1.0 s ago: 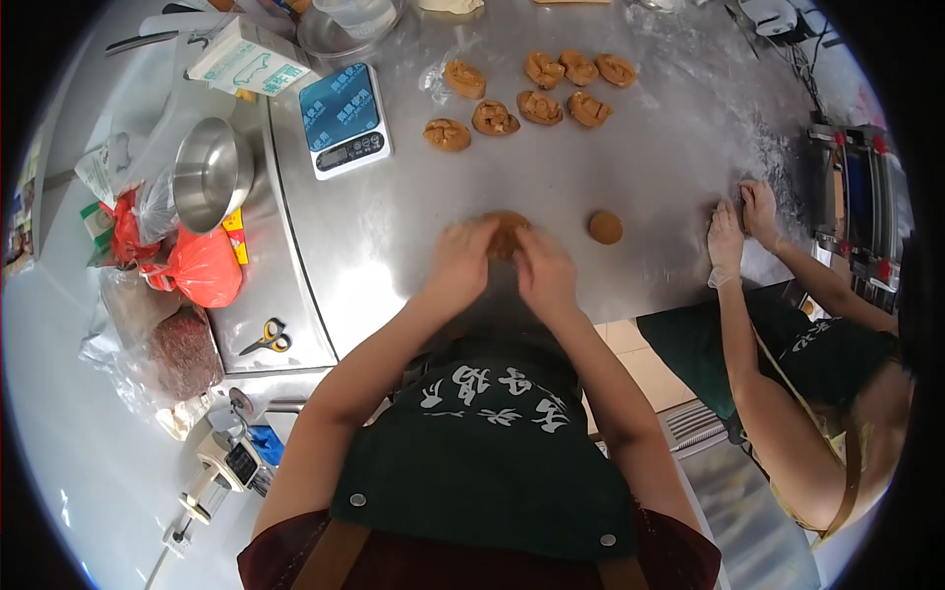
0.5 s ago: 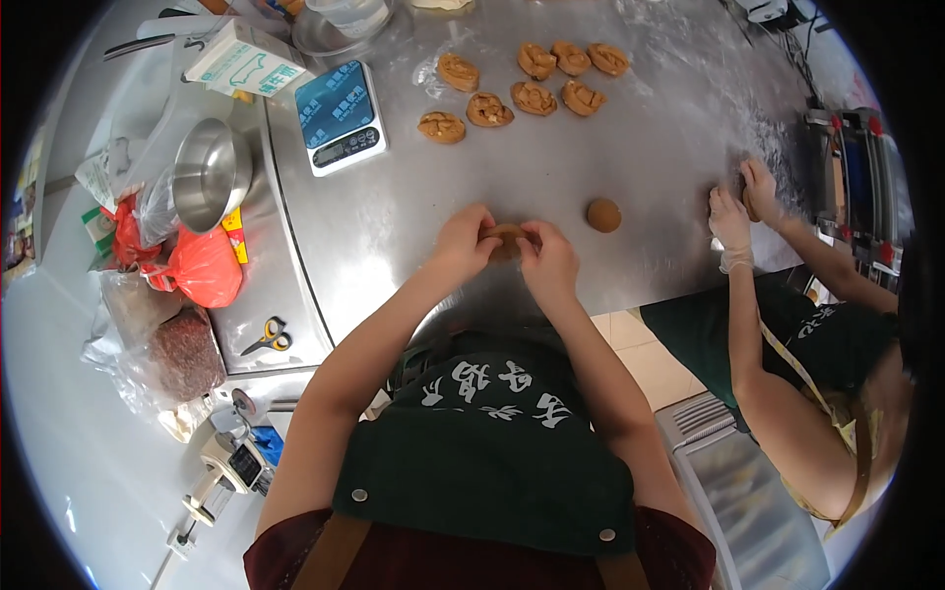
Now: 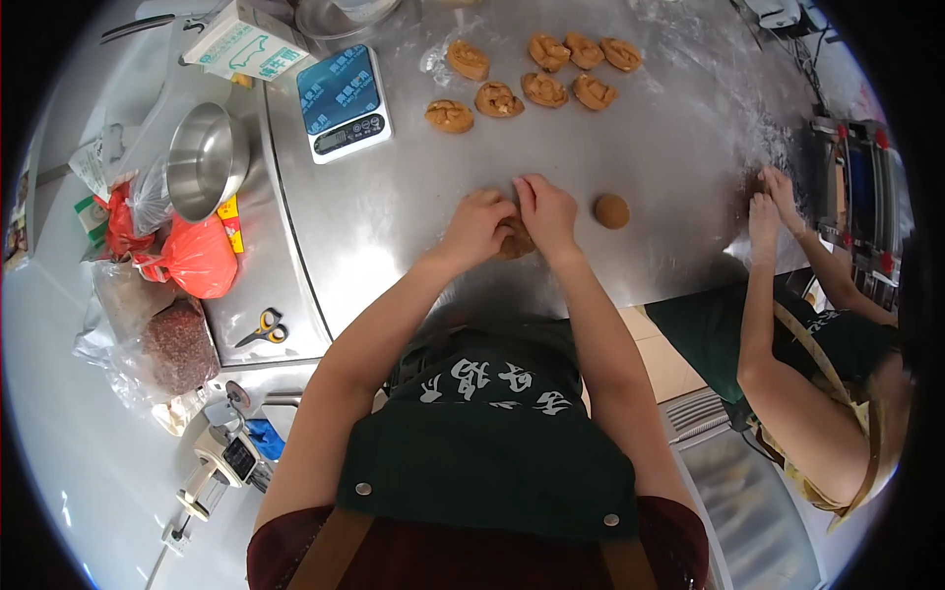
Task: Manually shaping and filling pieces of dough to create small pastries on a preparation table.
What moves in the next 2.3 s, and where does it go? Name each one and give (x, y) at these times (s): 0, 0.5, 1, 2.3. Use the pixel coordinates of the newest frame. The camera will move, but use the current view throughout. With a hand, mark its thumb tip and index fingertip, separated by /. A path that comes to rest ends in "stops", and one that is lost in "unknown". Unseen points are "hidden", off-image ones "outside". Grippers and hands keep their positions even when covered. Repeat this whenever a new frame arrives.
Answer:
left hand: (506, 229)/(512, 217) (497, 241)/(502, 227) (486, 261)/(489, 237) (488, 250)/(505, 231)
right hand: (520, 185)/(523, 185) (523, 177)/(524, 170) (506, 181)/(508, 171) (520, 190)/(524, 175)

